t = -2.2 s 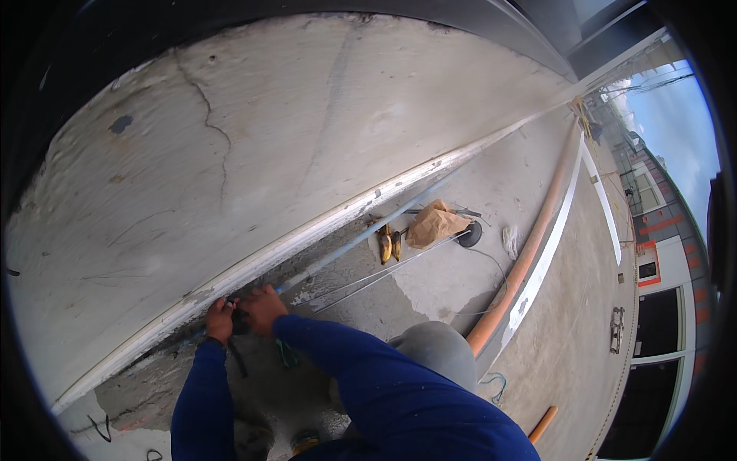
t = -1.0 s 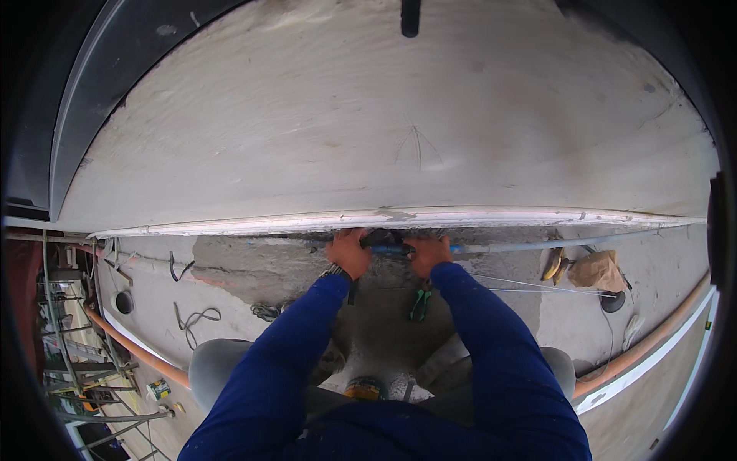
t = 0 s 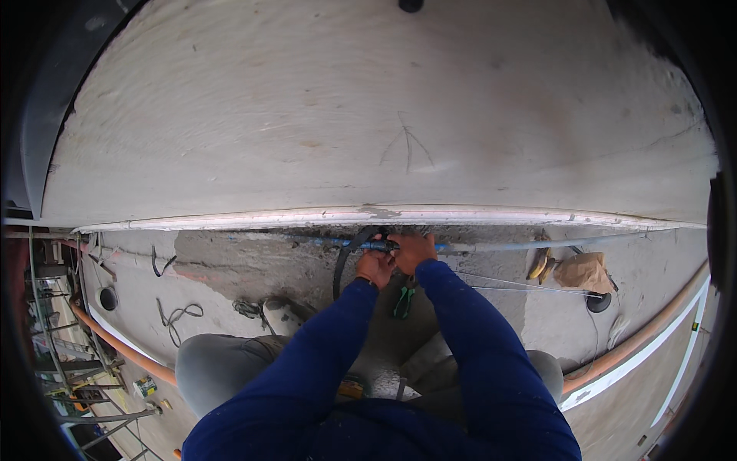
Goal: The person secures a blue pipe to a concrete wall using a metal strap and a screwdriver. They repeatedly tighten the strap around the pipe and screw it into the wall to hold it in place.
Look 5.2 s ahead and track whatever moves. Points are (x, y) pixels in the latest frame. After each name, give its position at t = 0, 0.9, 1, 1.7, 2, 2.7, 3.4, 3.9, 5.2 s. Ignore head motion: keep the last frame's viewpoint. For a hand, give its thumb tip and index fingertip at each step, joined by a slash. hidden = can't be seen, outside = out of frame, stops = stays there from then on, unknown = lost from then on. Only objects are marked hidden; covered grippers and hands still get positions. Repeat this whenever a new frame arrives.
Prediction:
black rubber strap: (359, 241) (365, 251) (369, 249) (375, 252) (377, 248) (383, 263) (386, 252) (384, 258) (372, 245)
left hand: (383, 253)/(377, 237) (387, 258)/(391, 265) (389, 263)/(393, 270) (377, 276)/(372, 276) (377, 276)/(371, 276) (376, 295)/(371, 308) (383, 265)/(383, 280) (381, 278)/(381, 296) (364, 253)/(363, 239)

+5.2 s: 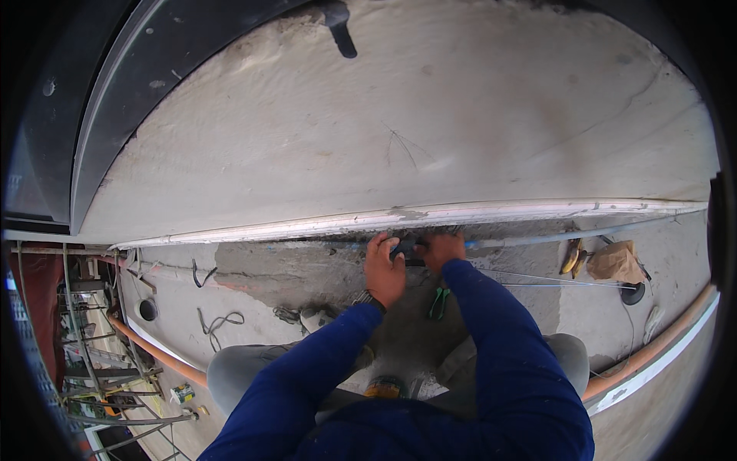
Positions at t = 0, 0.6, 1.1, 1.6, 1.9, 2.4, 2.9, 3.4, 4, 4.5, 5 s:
black rubber strap: (405, 248) (402, 235) (423, 245) (410, 250) (418, 248) (418, 246) (420, 251) (415, 255) stops
left hand: (398, 255)/(396, 241) (411, 262)/(420, 240) (417, 251)/(421, 237) (410, 267)/(410, 257) (418, 256)/(412, 244) (426, 256)/(428, 253) (415, 268)/(417, 271) (415, 273)/(418, 277) stops

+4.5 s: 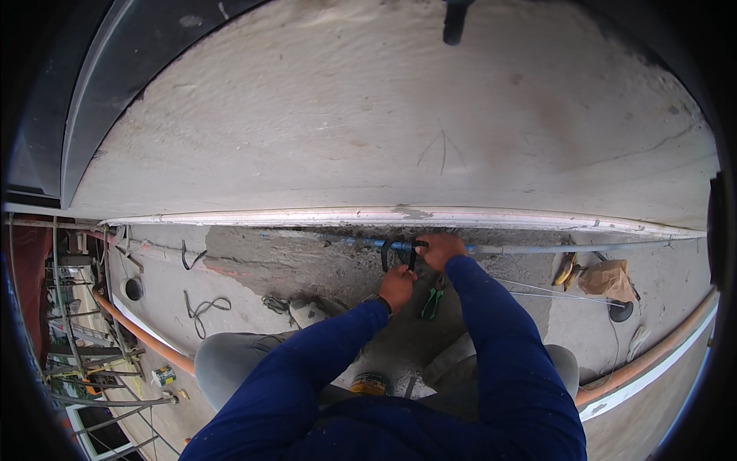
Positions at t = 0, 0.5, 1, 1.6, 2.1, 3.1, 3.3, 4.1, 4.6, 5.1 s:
black rubber strap: (412, 256) (411, 255) (412, 256) (419, 243) (405, 256) (412, 235) (412, 236) (420, 245) stops
left hand: (410, 273)/(413, 280) (409, 272)/(412, 279) (411, 273)/(414, 280) (410, 242)/(413, 247) (406, 275)/(407, 276) (399, 271)/(411, 253) (398, 266)/(410, 247) (416, 255)/(413, 247) (406, 263)/(403, 252) (422, 254)/(423, 250)
right hand: (418, 250)/(421, 239) (416, 248)/(419, 240) (418, 249)/(420, 241) (416, 249)/(417, 236) (415, 249)/(417, 239) (412, 249)/(429, 250) (412, 250)/(430, 253) (416, 252)/(419, 241) stops

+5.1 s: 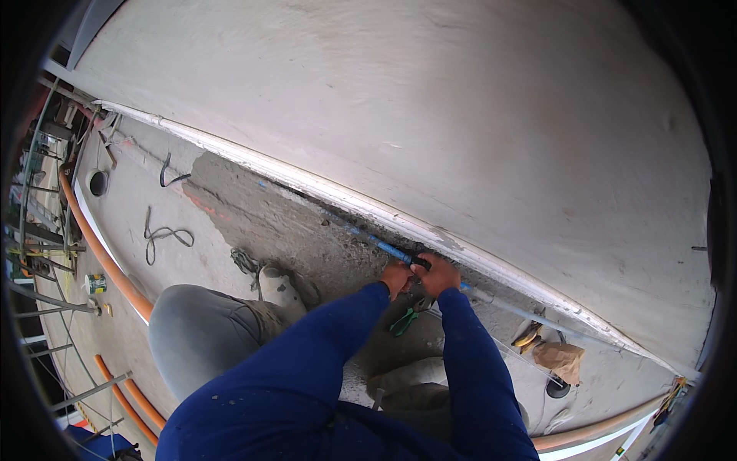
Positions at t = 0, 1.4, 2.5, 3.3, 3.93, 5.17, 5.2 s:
black rubber strap: (419, 264) (406, 280) (405, 283) (406, 284) (421, 273) (405, 271) (408, 273)
left hand: (412, 270)/(414, 267) (400, 308)/(395, 318) (400, 317)/(395, 327) (400, 322)/(394, 330) (428, 268)/(421, 276) (385, 277)/(390, 270) (390, 280)/(395, 273)

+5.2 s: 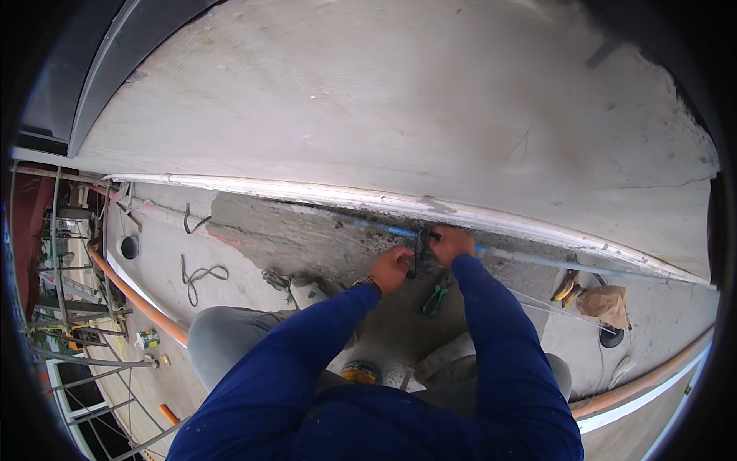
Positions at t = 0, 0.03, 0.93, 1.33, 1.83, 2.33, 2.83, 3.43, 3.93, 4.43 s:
black rubber strap: (421, 248) (425, 249) (420, 234) (421, 242) (420, 233) (425, 235) (432, 233) (437, 234) (442, 232) (430, 239)
left hand: (404, 258)/(407, 251) (408, 260)/(412, 252) (413, 244)/(419, 226) (412, 248)/(419, 226) (409, 250)/(418, 226) (422, 246)/(423, 223) (429, 242)/(431, 219) (434, 244)/(438, 221) (434, 242)/(440, 218) (423, 243)/(432, 227)
right hand: (430, 240)/(433, 233) (431, 241)/(433, 233) (430, 239)/(434, 232) (430, 243)/(436, 231) (426, 243)/(436, 230) (446, 252)/(458, 236) (437, 310)/(446, 300) (434, 322)/(442, 315) (435, 330)/(445, 325) (436, 291)/(444, 284)

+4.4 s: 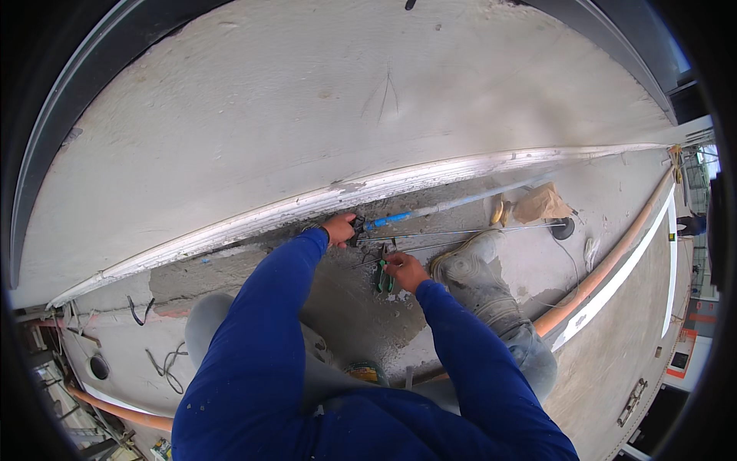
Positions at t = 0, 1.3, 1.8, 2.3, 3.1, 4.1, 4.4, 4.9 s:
black rubber strap: (357, 227) (355, 235) (357, 242) (359, 242) (371, 252) (376, 258) (376, 259) (378, 254)
right hand: (386, 268)/(390, 260) (361, 242)/(360, 239) (364, 250)/(367, 250) (359, 246)/(356, 248) (389, 272)/(386, 271) (398, 282)/(394, 283) (398, 285)/(394, 284) (397, 267)/(392, 269)

